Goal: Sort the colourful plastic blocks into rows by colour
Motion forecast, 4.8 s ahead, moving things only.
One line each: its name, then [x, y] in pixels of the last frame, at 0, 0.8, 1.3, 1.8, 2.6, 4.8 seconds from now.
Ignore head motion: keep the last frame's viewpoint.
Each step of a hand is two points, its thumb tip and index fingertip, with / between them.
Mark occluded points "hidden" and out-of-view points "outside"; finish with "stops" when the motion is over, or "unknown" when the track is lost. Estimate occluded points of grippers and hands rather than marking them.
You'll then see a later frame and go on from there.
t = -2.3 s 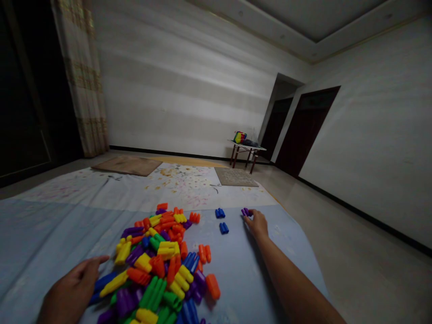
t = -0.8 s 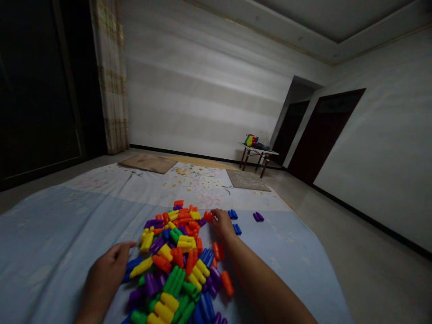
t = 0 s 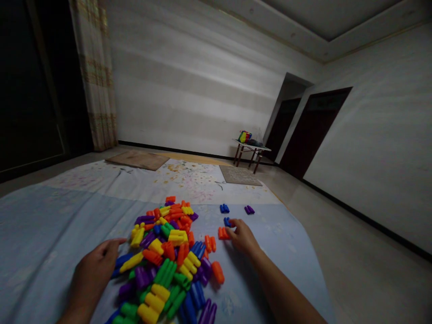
orange three-peg block: [224, 233] [254, 225] [258, 225] stops
orange two-peg block: [210, 244] [210, 244] [210, 244] [210, 244] [209, 244] [266, 234]
right hand: [228, 228]/[227, 223] [253, 228]/[254, 224] [258, 226]/[260, 224] [259, 227]/[259, 224] [217, 255]/[210, 239] [262, 233]/[264, 223]

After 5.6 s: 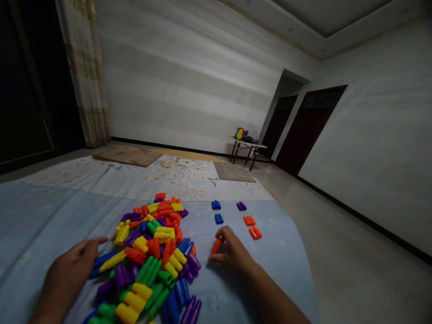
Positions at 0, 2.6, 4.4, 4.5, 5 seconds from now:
orange three-peg block: [217, 246] [257, 221] stops
left hand: [97, 243]/[105, 241] [99, 242]/[106, 241] [90, 247]/[97, 244] [91, 248]/[98, 246] [86, 244]/[92, 244]
right hand: [211, 263]/[216, 242] [235, 226]/[231, 221] [210, 249]/[208, 249] stops

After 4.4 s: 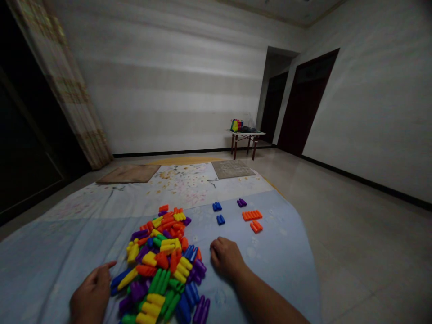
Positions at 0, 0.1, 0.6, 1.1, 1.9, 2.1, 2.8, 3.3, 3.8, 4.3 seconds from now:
green three-peg block: [160, 282] [160, 282] [160, 282] [160, 282] [165, 280] [180, 268] [225, 249] [223, 242] stops
right hand: [215, 251]/[213, 251] [215, 250]/[214, 251] [216, 251]/[214, 252] [215, 252]/[214, 253] [154, 302]/[154, 278] [175, 280]/[173, 261] [231, 251]/[226, 238] [226, 248]/[222, 236] [227, 246]/[225, 240] [201, 278]/[202, 255]

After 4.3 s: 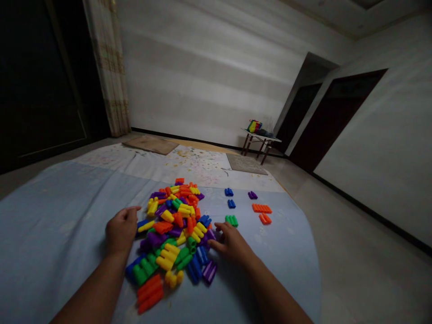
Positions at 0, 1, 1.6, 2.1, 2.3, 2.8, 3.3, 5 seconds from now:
purple three-peg block: [209, 238] hidden [206, 236] [210, 230] [211, 228] [210, 240] [220, 231] [245, 194]
right hand: [210, 243]/[212, 226] [202, 290]/[203, 264] [201, 236]/[201, 226] [215, 234]/[212, 223] [216, 235]/[211, 227] [212, 246]/[214, 239] [223, 241]/[217, 225] [246, 197]/[245, 192]

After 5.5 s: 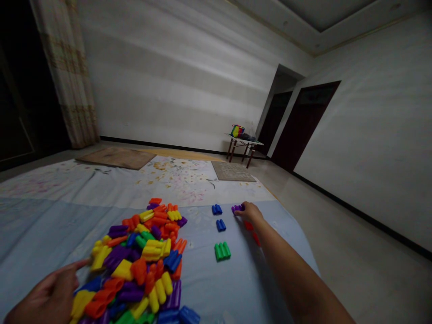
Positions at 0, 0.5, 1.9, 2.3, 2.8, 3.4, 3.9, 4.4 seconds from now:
blue three-peg block: [173, 261] [173, 261] [190, 263] [195, 266] [215, 219] [208, 210] stops
yellow three-peg block: [156, 249] [156, 249] [156, 249] [156, 249] [156, 249] [156, 249] [156, 249] [165, 253]
right hand: [236, 212]/[242, 209] [234, 207]/[238, 201] [190, 276]/[190, 260] [199, 279]/[194, 257] [218, 227]/[213, 213] [214, 215]/[206, 206] [176, 249]/[168, 238] [172, 255]/[164, 244]

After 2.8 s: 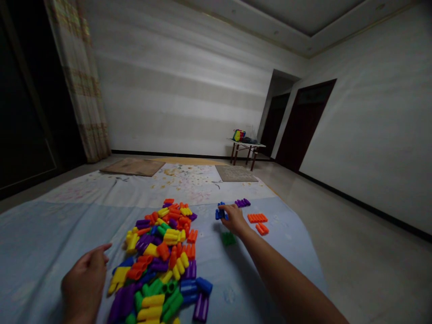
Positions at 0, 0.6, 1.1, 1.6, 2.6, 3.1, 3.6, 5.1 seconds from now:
yellow three-peg block: [173, 236] [173, 236] [173, 236] [182, 240] [218, 254] [240, 260] [239, 266] [238, 266]
right hand: [224, 220]/[219, 209] [220, 211]/[212, 204] [190, 236]/[183, 228] [187, 240]/[180, 232] [219, 266]/[214, 246] [244, 274]/[236, 250] [243, 279]/[236, 254] [243, 276]/[238, 259]

